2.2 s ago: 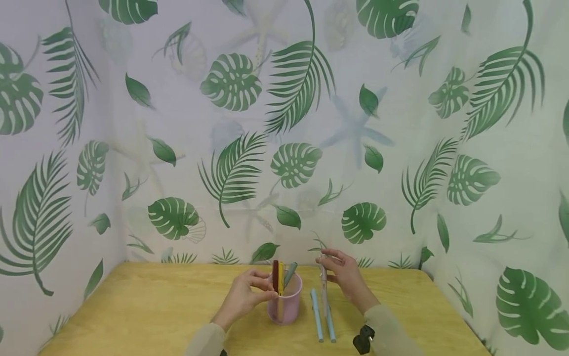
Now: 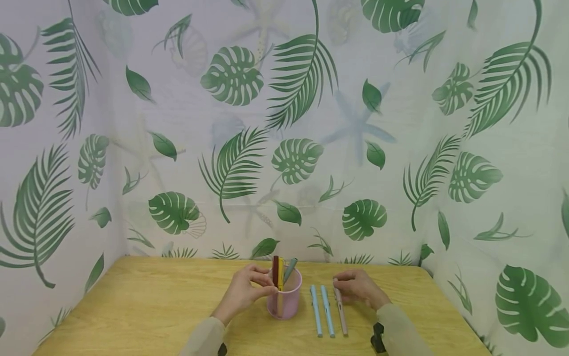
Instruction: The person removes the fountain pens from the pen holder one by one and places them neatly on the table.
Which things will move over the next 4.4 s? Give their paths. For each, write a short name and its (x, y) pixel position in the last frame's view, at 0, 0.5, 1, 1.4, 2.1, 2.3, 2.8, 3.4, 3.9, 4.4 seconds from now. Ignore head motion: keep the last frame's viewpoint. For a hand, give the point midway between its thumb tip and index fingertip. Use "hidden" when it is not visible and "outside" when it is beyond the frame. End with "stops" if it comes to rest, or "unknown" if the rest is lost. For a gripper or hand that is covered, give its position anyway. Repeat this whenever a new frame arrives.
right hand: (339, 272) (340, 274) (339, 275) (339, 278) (339, 279) (339, 279) (341, 275) (330, 268) (319, 264) (311, 260)

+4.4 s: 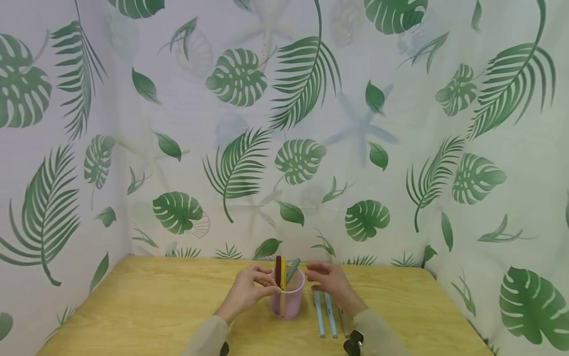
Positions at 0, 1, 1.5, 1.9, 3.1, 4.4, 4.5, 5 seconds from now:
gray-green fountain pen: (291, 273) (291, 273) (290, 274) (290, 273) (301, 271) (319, 277) (324, 281) (329, 282)
right hand: (314, 261) (306, 256) (303, 256) (304, 253) (314, 241) (330, 240) stops

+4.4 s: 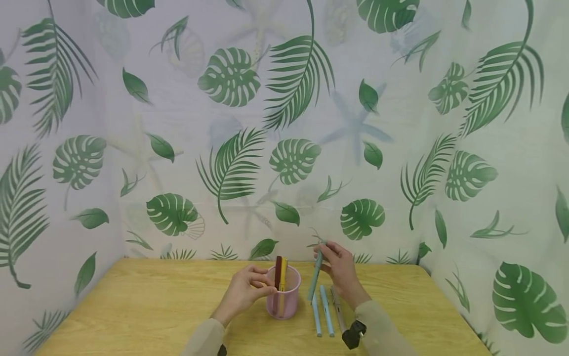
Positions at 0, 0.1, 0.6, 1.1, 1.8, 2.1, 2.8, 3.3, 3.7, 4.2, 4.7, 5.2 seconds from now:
gray-green fountain pen: (315, 276) (320, 279) (324, 280) (325, 281) (329, 288) (335, 294) (342, 296) (347, 299) (350, 306) (352, 311) stops
right hand: (325, 238) (326, 239) (327, 240) (326, 242) (329, 248) (334, 253) (340, 257) (343, 260) (346, 266) (348, 272) (347, 276) (346, 276)

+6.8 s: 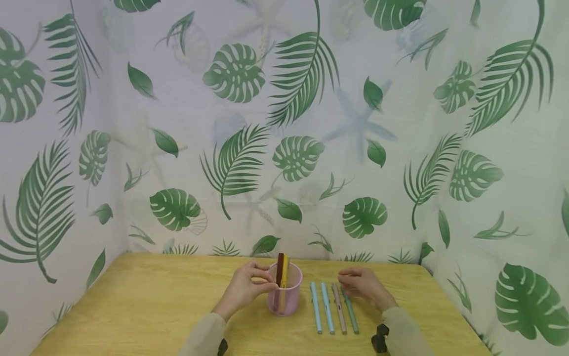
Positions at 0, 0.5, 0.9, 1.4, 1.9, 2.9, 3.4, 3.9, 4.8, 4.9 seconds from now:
yellow fountain pen: (284, 275) (284, 275) (284, 275) (284, 275) (284, 275) (284, 275) (286, 274) (289, 270) (295, 261) (297, 261)
right hand: (343, 267) (330, 268) (322, 268) (314, 261) (305, 255) (295, 252) (296, 251) (300, 245) (309, 236) (310, 235)

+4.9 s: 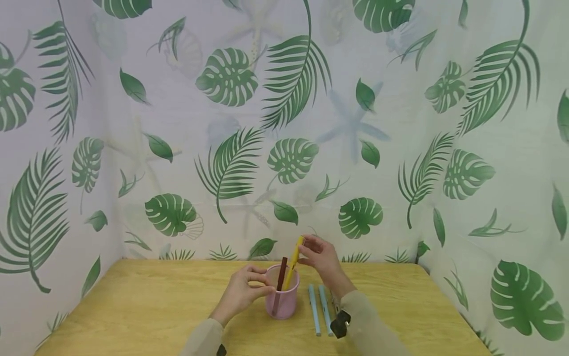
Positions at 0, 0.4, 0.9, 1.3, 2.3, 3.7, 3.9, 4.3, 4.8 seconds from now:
yellow fountain pen: (293, 263) (302, 255) (309, 258) (315, 265) (331, 281) (346, 288) (350, 291) (354, 296) (358, 301)
right hand: (307, 237) (316, 228) (320, 229) (323, 234) (336, 248) (346, 256) (349, 258) (353, 263) (355, 268)

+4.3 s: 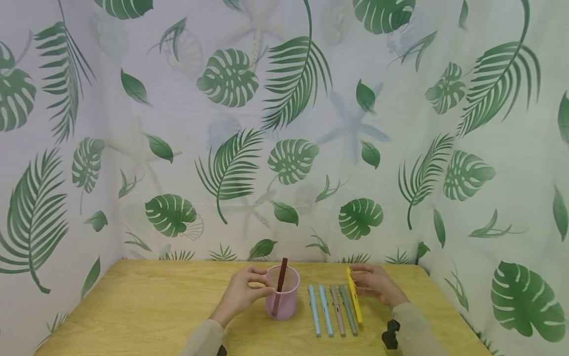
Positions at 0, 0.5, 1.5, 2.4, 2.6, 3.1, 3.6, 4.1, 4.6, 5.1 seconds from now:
yellow fountain pen: (355, 297) (358, 302) (360, 312) (361, 310) (361, 310) (362, 312) (362, 312) (362, 312) hidden hidden
right hand: (353, 263) (355, 269) (355, 278) (357, 278) (358, 274) (359, 271) (348, 266) (330, 264) (315, 259) (307, 257)

